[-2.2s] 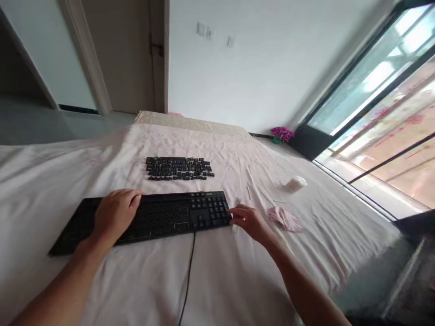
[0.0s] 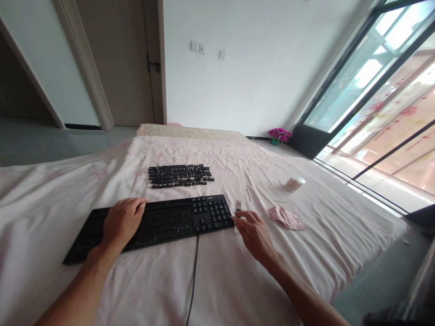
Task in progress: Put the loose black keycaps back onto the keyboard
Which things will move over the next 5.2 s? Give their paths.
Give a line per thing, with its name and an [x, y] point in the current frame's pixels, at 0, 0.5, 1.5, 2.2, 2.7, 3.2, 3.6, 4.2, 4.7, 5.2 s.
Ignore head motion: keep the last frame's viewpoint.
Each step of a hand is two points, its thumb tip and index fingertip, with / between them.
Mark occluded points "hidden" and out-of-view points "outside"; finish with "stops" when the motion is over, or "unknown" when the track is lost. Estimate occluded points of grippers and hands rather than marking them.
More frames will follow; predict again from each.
black wired keyboard: [162, 224] [156, 223] [172, 218] [173, 219] stops
wire keycap puller with black handle: [238, 210] [238, 210] [238, 210] [238, 210] hidden hidden hidden hidden hidden [247, 213]
left hand: [143, 204]/[147, 201] [99, 214]/[101, 205] [127, 216]/[130, 205] [129, 218]/[132, 205] [129, 219]/[132, 206] [129, 218]/[132, 206] stops
right hand: [238, 223]/[230, 216] [225, 220]/[225, 205] [218, 202]/[220, 189] [213, 208]/[212, 192] [228, 198]/[224, 188] [235, 206]/[222, 201] [233, 205]/[222, 200] [234, 205]/[223, 204] [246, 202]/[234, 196] [254, 214]/[239, 203]

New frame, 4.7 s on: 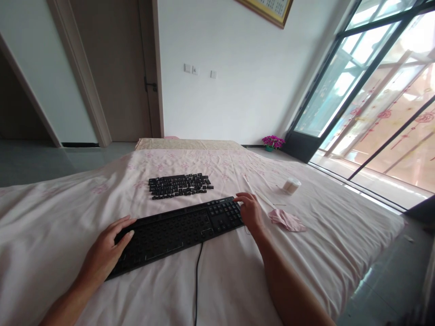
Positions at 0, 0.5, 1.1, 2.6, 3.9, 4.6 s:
black wired keyboard: [176, 231] [178, 229] [190, 223] stops
wire keycap puller with black handle: hidden [247, 217] [257, 199] [229, 191] [239, 185] [247, 206]
small black keycap: hidden hidden hidden hidden [220, 202] [184, 222]
left hand: [132, 231]/[135, 221] [130, 234]/[132, 222] [148, 212]/[151, 204] [226, 207]/[225, 204] [220, 214]/[221, 204] [182, 223]/[183, 217]
right hand: [246, 207]/[234, 201] [255, 218]/[240, 209] [248, 200]/[244, 201] [225, 196]/[225, 200] [235, 184]/[230, 190] [242, 200]/[243, 199]

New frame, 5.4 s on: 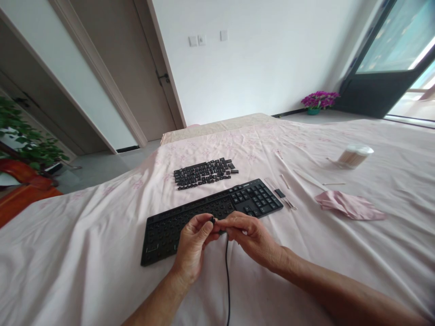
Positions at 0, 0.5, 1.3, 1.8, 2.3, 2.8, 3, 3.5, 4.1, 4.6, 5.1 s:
small black keycap: [213, 220] [213, 222] [212, 222] [212, 223] [220, 229] [219, 229] [219, 229] [219, 232] [222, 230] stops
left hand: [212, 222]/[209, 217] [211, 222]/[211, 219] [210, 222]/[209, 221] [211, 222]/[210, 226] [218, 227]/[222, 236] [215, 224]/[218, 231] [215, 225]/[218, 233] [216, 229]/[220, 236] [219, 229]/[218, 231] [222, 230]/[221, 234] [223, 231]/[222, 231]
right hand: [228, 228]/[216, 224] [226, 232]/[214, 226] [227, 239]/[212, 226] [226, 241]/[213, 226] [224, 232]/[218, 226] [224, 229]/[217, 228] [223, 230]/[218, 231] [222, 232]/[220, 237] [228, 229]/[221, 229] stops

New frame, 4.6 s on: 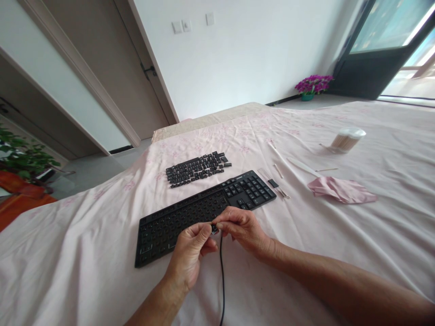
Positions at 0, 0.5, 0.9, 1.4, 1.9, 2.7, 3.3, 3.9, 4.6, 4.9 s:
small black keycap: [214, 228] [215, 229] [215, 229] [212, 226] [213, 226] [210, 228] [242, 183] [243, 186] stops
left hand: [212, 226]/[213, 230] [214, 228]/[214, 227] [214, 227]/[213, 226] [207, 223]/[209, 223] [208, 224]/[209, 225] [207, 227]/[212, 226] [173, 216]/[182, 209] [138, 224]/[142, 217] stops
right hand: [218, 225]/[213, 225] [217, 227]/[213, 226] [216, 232]/[207, 224] [213, 233]/[213, 224] [213, 232]/[216, 224] [216, 229]/[207, 224] [245, 183]/[242, 181] [245, 186]/[242, 185] stops

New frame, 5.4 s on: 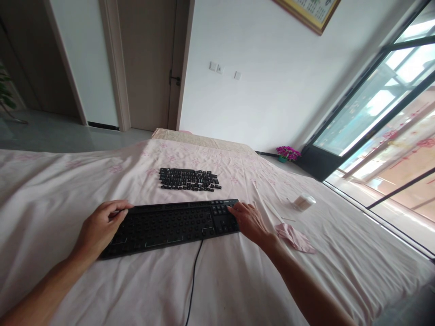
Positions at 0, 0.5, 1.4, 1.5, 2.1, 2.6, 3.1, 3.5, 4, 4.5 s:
small black keycap: [229, 208] [229, 208] [229, 209] [229, 209] [229, 208] [230, 209] [234, 211] [233, 210] [224, 207] [209, 221]
left hand: [126, 211]/[129, 207] [126, 211]/[129, 207] [126, 211]/[129, 207] [126, 211]/[129, 207] [126, 211]/[129, 207] [126, 212]/[130, 208] [126, 211]/[129, 207] [127, 211]/[130, 208] [126, 212]/[129, 208] [176, 224]/[178, 221]
right hand: [234, 215]/[227, 209] [237, 217]/[227, 209] [242, 217]/[228, 210] [241, 215]/[228, 211] [235, 220]/[227, 211] [242, 218]/[229, 209] [243, 217]/[232, 211] [244, 218]/[233, 210] [226, 208]/[222, 206] [214, 223]/[209, 219]

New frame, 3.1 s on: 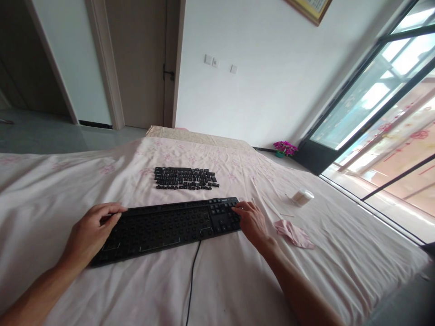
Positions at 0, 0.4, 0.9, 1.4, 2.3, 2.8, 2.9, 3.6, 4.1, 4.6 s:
small black keycap: [232, 209] [232, 209] [222, 206] [207, 222] [199, 234] [205, 231] [221, 217] [229, 207] stops
left hand: [118, 215]/[122, 210] [120, 215]/[123, 211] [119, 215]/[122, 211] [172, 227]/[174, 223] [197, 234]/[196, 230] [198, 232]/[197, 229] [193, 230]/[192, 224] [126, 212]/[125, 205] [123, 215]/[122, 209] [123, 216]/[123, 211]
right hand: [242, 215]/[231, 209] [243, 216]/[231, 208] [224, 207]/[221, 204] [212, 223]/[207, 220] [201, 238]/[195, 230] [214, 229]/[209, 223] [222, 219]/[219, 215] [230, 208]/[226, 207] stops

